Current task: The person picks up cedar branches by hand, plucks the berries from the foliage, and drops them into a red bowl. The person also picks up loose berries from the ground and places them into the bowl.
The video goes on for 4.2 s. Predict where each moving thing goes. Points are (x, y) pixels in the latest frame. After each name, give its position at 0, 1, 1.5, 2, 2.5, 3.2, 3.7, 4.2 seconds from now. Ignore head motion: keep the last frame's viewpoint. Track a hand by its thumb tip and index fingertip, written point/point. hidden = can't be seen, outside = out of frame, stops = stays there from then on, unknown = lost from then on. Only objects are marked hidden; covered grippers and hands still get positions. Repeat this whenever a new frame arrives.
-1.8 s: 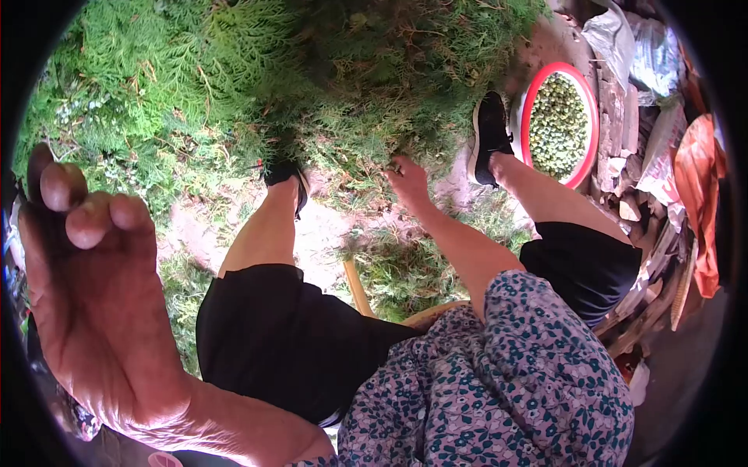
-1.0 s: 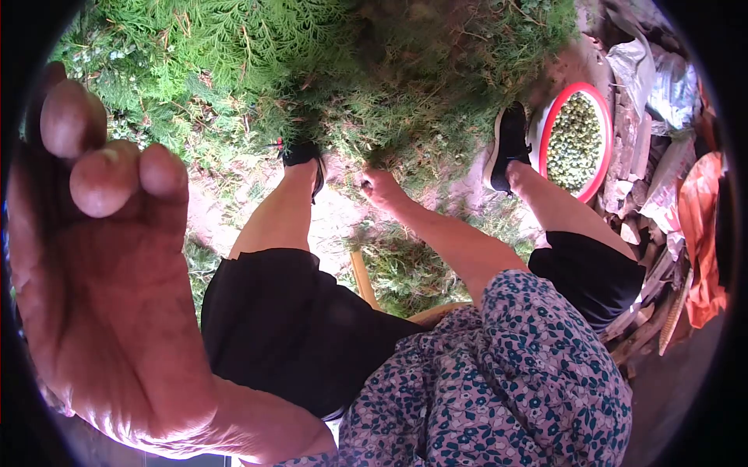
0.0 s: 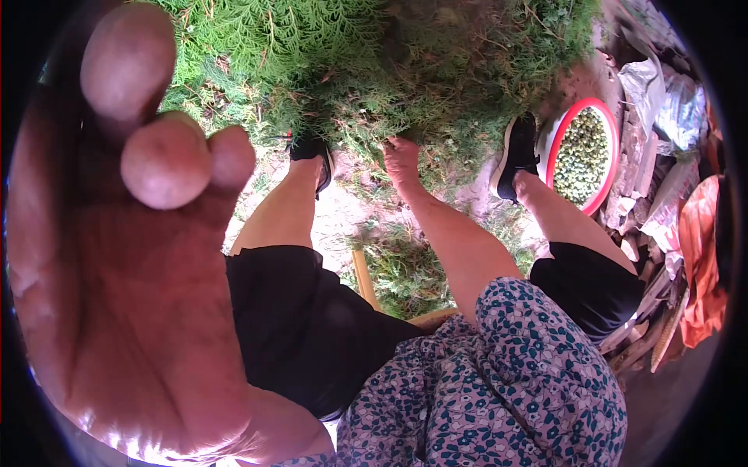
small handful of green cedar berries with sprigs: hidden (395, 147) (508, 188) (549, 321) (536, 338) (539, 335) (531, 306) (551, 341)
left hand: (63, 207)/(113, 46) (35, 141)/outside (457, 136)/(462, 135) (530, 290)/(564, 275) (540, 333)/(553, 297) (535, 328)/(555, 311) (530, 313)/(538, 290) (545, 332)/(550, 318)
right hand: (384, 145)/(385, 135) (387, 149)/(391, 143) (489, 201)/(490, 171) (571, 334)/(592, 301) (549, 339)/(564, 323) (561, 362)/(588, 341) (549, 362)/(552, 356) (567, 354)/(572, 342)

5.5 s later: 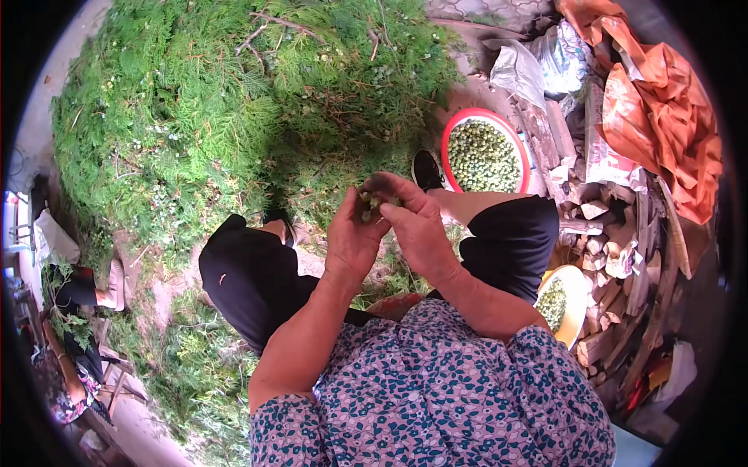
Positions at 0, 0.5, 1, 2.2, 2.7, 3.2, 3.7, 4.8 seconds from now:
left hand: (349, 190)/(368, 187) (344, 189)/(361, 183) (418, 209)/(419, 191) (181, 132)/(195, 127) (174, 145)/(188, 135) (180, 141)/(193, 129) stops
right hand: (387, 205)/(379, 176) (376, 207)/(370, 183) (420, 185)/(402, 194) (329, 219)/(321, 212) (335, 235)/(322, 230) (322, 213)/(313, 211) (302, 208)/(288, 200) (320, 241)/(310, 220)

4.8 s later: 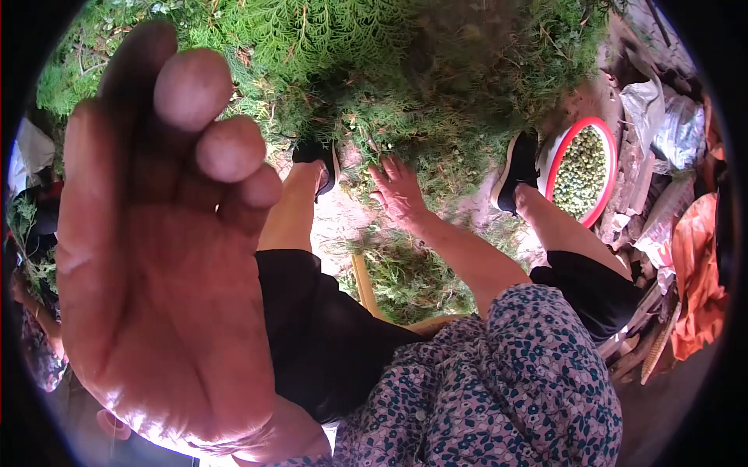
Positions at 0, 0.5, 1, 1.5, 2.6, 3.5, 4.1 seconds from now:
clump of cedar sprigs with berries: hidden (406, 49) (450, 72) (628, 258) (557, 445) (559, 420) (557, 432)
left hand: (76, 138)/(149, 39) (63, 173)/(133, 46) (95, 61)/outside (515, 103)/(521, 93) (522, 342)/(559, 320) (515, 337)/(564, 325) (507, 357)/(558, 339)
right hand: (375, 195)/(372, 165) (362, 190)/(356, 164) (384, 173)/(374, 161) (527, 145)/(528, 130) (562, 393)/(601, 363) (596, 373)/(617, 351) (567, 382)/(581, 359)

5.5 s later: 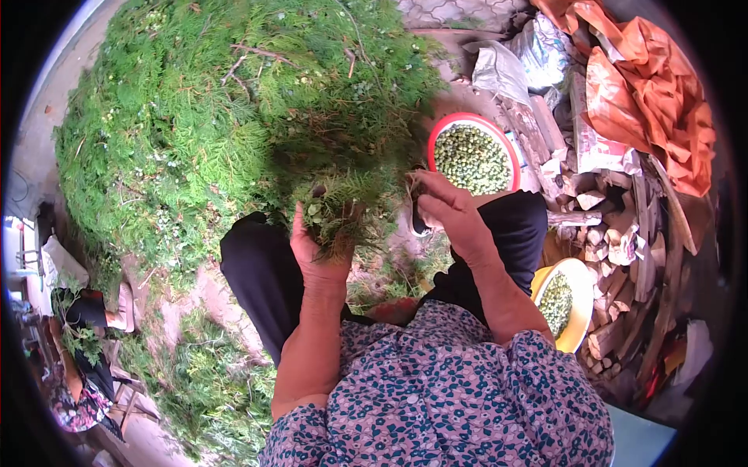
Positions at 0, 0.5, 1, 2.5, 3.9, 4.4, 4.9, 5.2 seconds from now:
clump of cedar sprigs with berries: (334, 210) (352, 215) (360, 221) (355, 215) (370, 223) (372, 228) (379, 237) (379, 237)
left hand: (300, 204)/(321, 190) (322, 201)/(345, 188) (336, 202)/(360, 190) (331, 198)/(352, 183) (342, 200)/(377, 192) (354, 205)/(374, 197) (379, 214)/(385, 209) (381, 215)/(387, 213)
right hand: (425, 199)/(411, 177) (450, 196)/(439, 183) (375, 247)/(375, 184) (408, 249)/(403, 222) (400, 227)/(402, 216) (391, 223)/(389, 206) (395, 219)/(388, 204) (398, 215)/(392, 204)

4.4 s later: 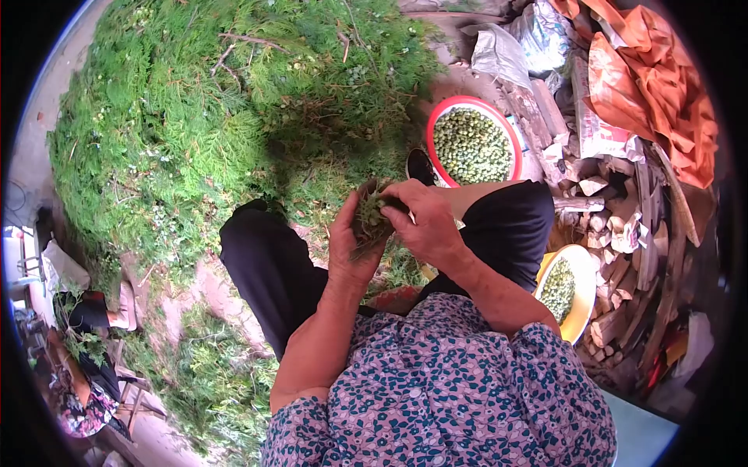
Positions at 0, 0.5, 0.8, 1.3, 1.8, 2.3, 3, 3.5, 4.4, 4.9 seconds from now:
clump of cedar sprigs with berries: (370, 217) (378, 226) (378, 226) (377, 223) (377, 224) (371, 226) (377, 229) (378, 225) (358, 212) (356, 213)
left hand: (351, 193)/(372, 184) (378, 203)/(383, 197) (379, 204)/(386, 201) (373, 204)/(386, 204) (374, 209)/(383, 185) (365, 202)/(378, 182) (371, 199)/(381, 184) (378, 208)/(379, 184) (330, 191)/(358, 173) (326, 191)/(353, 170)
right hand: (390, 211)/(388, 194) (395, 207)/(386, 191) (398, 203)/(391, 191) (396, 202)/(394, 195) (391, 205)/(388, 203) (411, 195)/(404, 190) (396, 217)/(393, 202) (405, 205)/(401, 198) (474, 157)/(463, 150) (395, 207)/(392, 193)

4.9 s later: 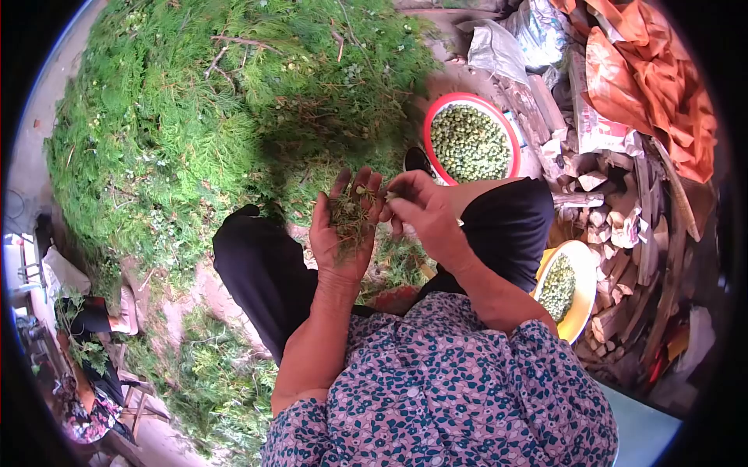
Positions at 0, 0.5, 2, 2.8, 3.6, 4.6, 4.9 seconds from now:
clump of cedar sprigs with berries: (352, 215) (354, 219) (354, 214) (352, 216) (363, 216) (389, 241) (383, 237)
left hand: (321, 193)/(349, 171) (329, 193)/(357, 173) (328, 195)/(356, 171) (325, 193)/(353, 168) (340, 194)/(364, 179) (396, 218)/(394, 209) (376, 212)/(385, 213)
right hand: (391, 208)/(388, 194) (383, 194)/(380, 181) (358, 235)/(353, 222) (381, 220)/(376, 211) (397, 196)/(389, 194) (490, 149)/(505, 139) (531, 139)/(524, 137)

